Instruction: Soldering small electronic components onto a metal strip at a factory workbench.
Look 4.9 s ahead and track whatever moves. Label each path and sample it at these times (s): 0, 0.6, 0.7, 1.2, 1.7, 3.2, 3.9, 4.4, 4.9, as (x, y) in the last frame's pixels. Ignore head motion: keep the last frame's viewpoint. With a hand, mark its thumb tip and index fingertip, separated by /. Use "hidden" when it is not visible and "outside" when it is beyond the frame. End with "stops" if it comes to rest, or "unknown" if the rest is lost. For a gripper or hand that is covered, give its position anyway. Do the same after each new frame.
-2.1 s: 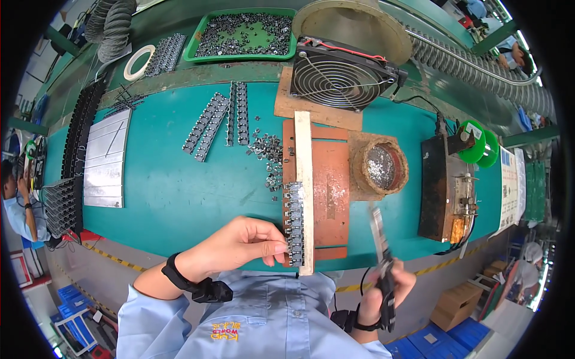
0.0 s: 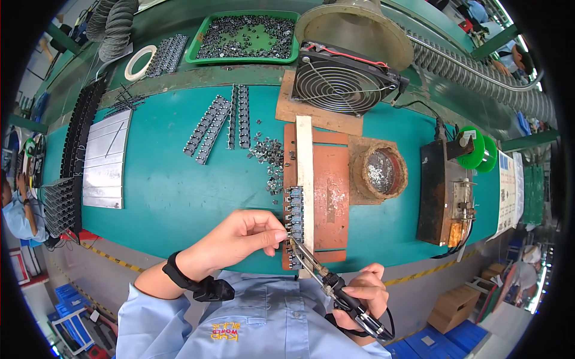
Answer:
black-handled soldering iron: (336, 288) (392, 244) (388, 240) (383, 237) (379, 236) (380, 238) (380, 236) (362, 250) (365, 251)
tiny black electronic component: hidden hidden hidden hidden (270, 191) hidden (283, 260) (312, 291) (326, 304)
right hand: (332, 311)/(350, 290) (377, 258)/(398, 242) (374, 258)/(395, 240) (371, 255)/(390, 237) (366, 254)/(387, 237) (367, 254)/(387, 236) (367, 253)/(387, 235) (316, 301)/(350, 282) (325, 311)/(362, 283)

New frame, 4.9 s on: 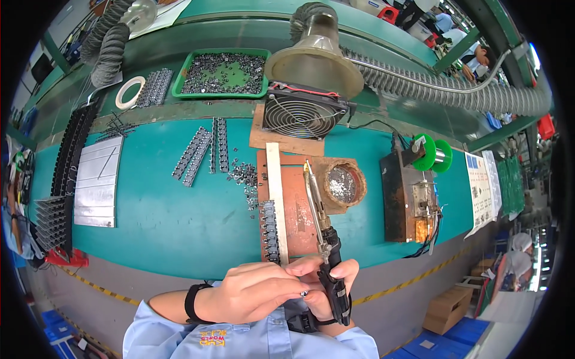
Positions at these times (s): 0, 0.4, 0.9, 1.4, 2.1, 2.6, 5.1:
black-handled soldering iron: (329, 244) (329, 244) (334, 241) (339, 239) (349, 230) (348, 229) (329, 297)
tiny black electronic component: (303, 293) (305, 298) (307, 299) (288, 281) (263, 264) (265, 263) (267, 263)
left hand: (292, 291)/(300, 285) (287, 294)/(301, 289) (291, 294)/(301, 291) (277, 283)/(284, 279) (257, 263)/(259, 266) (261, 264)/(261, 268) (263, 263)/(265, 268)

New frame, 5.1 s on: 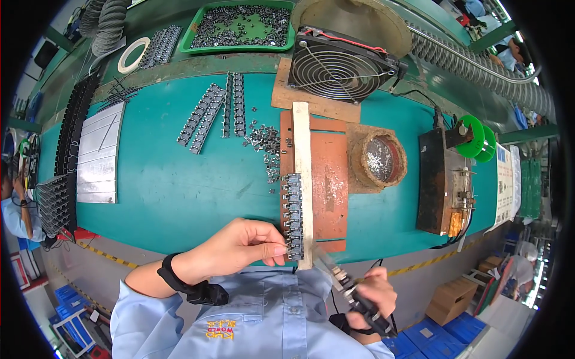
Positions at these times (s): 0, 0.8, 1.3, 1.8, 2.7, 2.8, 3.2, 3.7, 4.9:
black-handled soldering iron: (352, 292) (386, 229) (383, 228) (381, 230) (382, 230) (380, 230) (380, 229) hidden (383, 244)
tiny black electronic component: hidden hidden (265, 196) (266, 196) (282, 255) stops
left hand: (282, 249)/(285, 253) (274, 244)/(279, 247) (259, 202)/(261, 192) (257, 202)/(259, 196) (274, 255)/(275, 251) (278, 255)/(274, 249) unknown
right hand: (341, 317)/(355, 287) (376, 246)/(393, 220) (375, 250)/(392, 223) stops

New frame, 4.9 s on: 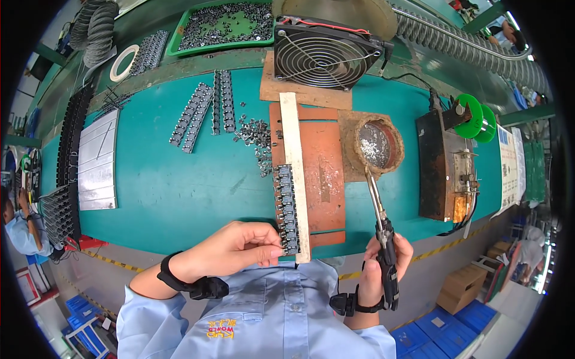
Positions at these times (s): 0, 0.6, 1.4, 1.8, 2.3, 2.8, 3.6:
black-handled soldering iron: (385, 234) (341, 230) (350, 228) (350, 229) (375, 214) (371, 213) (390, 246)
tiny black electronic component: (283, 251) (310, 280) (323, 293) (320, 292) (280, 253) stops
left hand: (278, 253)/(278, 255) (300, 275)/(304, 271) (308, 282)/(315, 283) (305, 280)/(312, 282) (273, 254)/(275, 257) (279, 254)/(280, 256) (279, 252)/(281, 256)
right hand: (369, 264)/(395, 235) (314, 296)/(344, 251) (332, 297)/(357, 258) (328, 295)/(355, 251) (358, 246)/(375, 213) (350, 243)/(369, 214) (385, 286)/(403, 243)

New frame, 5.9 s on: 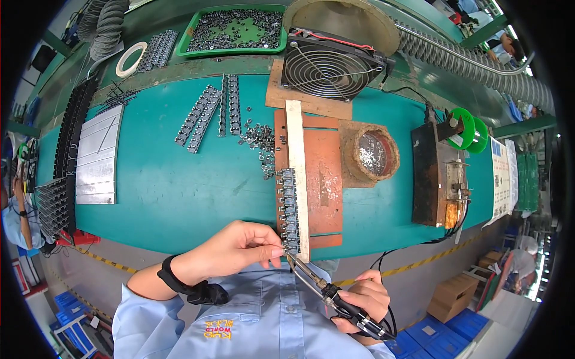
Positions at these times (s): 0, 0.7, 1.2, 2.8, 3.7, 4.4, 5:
black-handled soldering iron: (336, 299) (379, 218) (370, 250) (335, 288) (355, 276) (390, 240) (369, 216)
right hand: (333, 312)/(344, 292) (366, 230)/(387, 207) (369, 271)/(381, 235) (332, 303)/(341, 282) (349, 290)/(363, 266) (364, 262)/(385, 239) (354, 233)/(375, 209)

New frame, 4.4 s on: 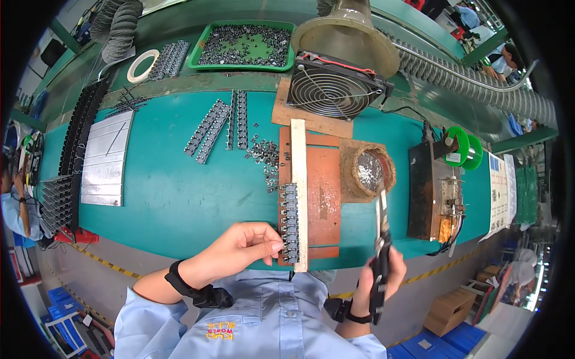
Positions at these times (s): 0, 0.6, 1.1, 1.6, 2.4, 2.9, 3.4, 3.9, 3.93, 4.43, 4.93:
black-handled soldering iron: (383, 251) (363, 229) (360, 240) (364, 240) (363, 241) (363, 241) (363, 239) (364, 240) (365, 240) (368, 239) (373, 233)
gray strip of small circuit boards: (289, 223) (289, 223) (289, 223) (289, 224) (299, 222) (304, 211) (295, 207) (158, 89) (157, 79) (173, 56) (173, 56)
right hand: (357, 271)/(378, 250) (349, 244)/(370, 222) (349, 256)/(368, 236) (360, 260)/(374, 237) (356, 257)/(370, 238) (356, 255)/(371, 239) (357, 252)/(372, 235) (362, 255)/(374, 236) (363, 255)/(374, 237) (365, 250)/(374, 235) (372, 248)/(381, 230)

